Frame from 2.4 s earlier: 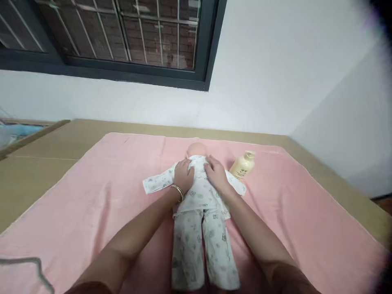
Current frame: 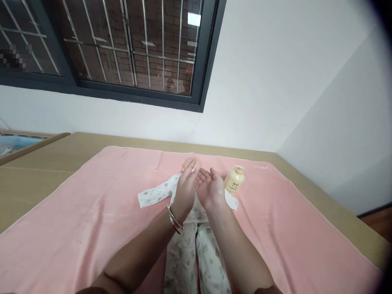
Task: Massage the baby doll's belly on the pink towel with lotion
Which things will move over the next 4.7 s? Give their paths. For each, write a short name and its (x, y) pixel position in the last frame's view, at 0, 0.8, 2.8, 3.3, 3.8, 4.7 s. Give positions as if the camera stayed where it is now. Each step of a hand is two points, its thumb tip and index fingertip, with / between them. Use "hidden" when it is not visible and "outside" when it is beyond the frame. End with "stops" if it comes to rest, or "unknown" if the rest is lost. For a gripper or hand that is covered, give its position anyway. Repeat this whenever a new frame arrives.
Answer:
left hand: (196, 170)/(197, 160) (207, 181)/(213, 186) (218, 197)/(215, 177) unknown
right hand: (211, 169)/(199, 167) (220, 175)/(193, 172) (223, 169)/(207, 165) (203, 176)/(198, 172) (203, 170)/(210, 164) (204, 169)/(197, 159)

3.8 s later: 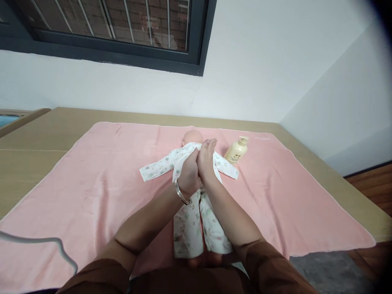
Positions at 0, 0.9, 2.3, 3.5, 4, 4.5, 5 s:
baby doll in white patterned pajamas: (196, 188) (196, 188) (196, 183) (196, 182) (196, 185) (194, 181) (192, 177)
right hand: (204, 142)/(210, 136) (206, 139)/(198, 129) (186, 163)/(182, 153) (198, 150)/(200, 150) (198, 156)/(199, 158) (197, 150)/(196, 148) (196, 151)/(194, 148)

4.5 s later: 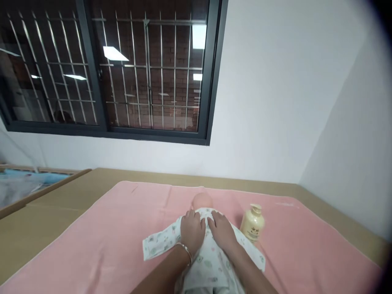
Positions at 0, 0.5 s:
baby doll in white patterned pajamas: (208, 265) (207, 256)

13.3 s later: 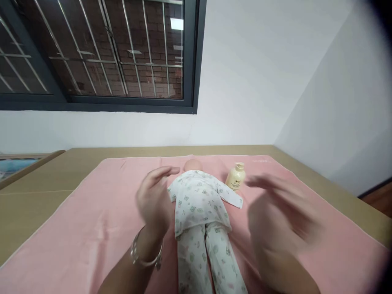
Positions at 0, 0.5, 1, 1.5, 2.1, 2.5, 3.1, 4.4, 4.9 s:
left hand: (163, 179)/(169, 171) (191, 179)/(193, 174) (192, 181)/(194, 175) (193, 181)/(195, 176) (192, 182)/(191, 176) (193, 182)/(192, 176) (193, 183)/(194, 178) (193, 183)/(193, 180) (194, 182)/(193, 176)

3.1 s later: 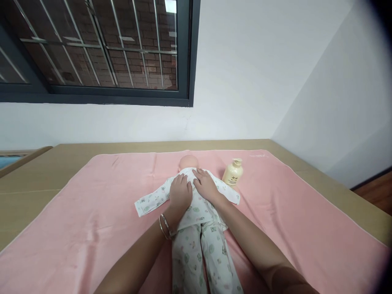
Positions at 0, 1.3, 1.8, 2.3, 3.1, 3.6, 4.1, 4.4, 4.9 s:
right hand: (196, 179)/(193, 170) (194, 183)/(194, 182) (194, 180)/(194, 171) (194, 181)/(194, 171) (193, 186)/(191, 181) (194, 180)/(192, 171) stops

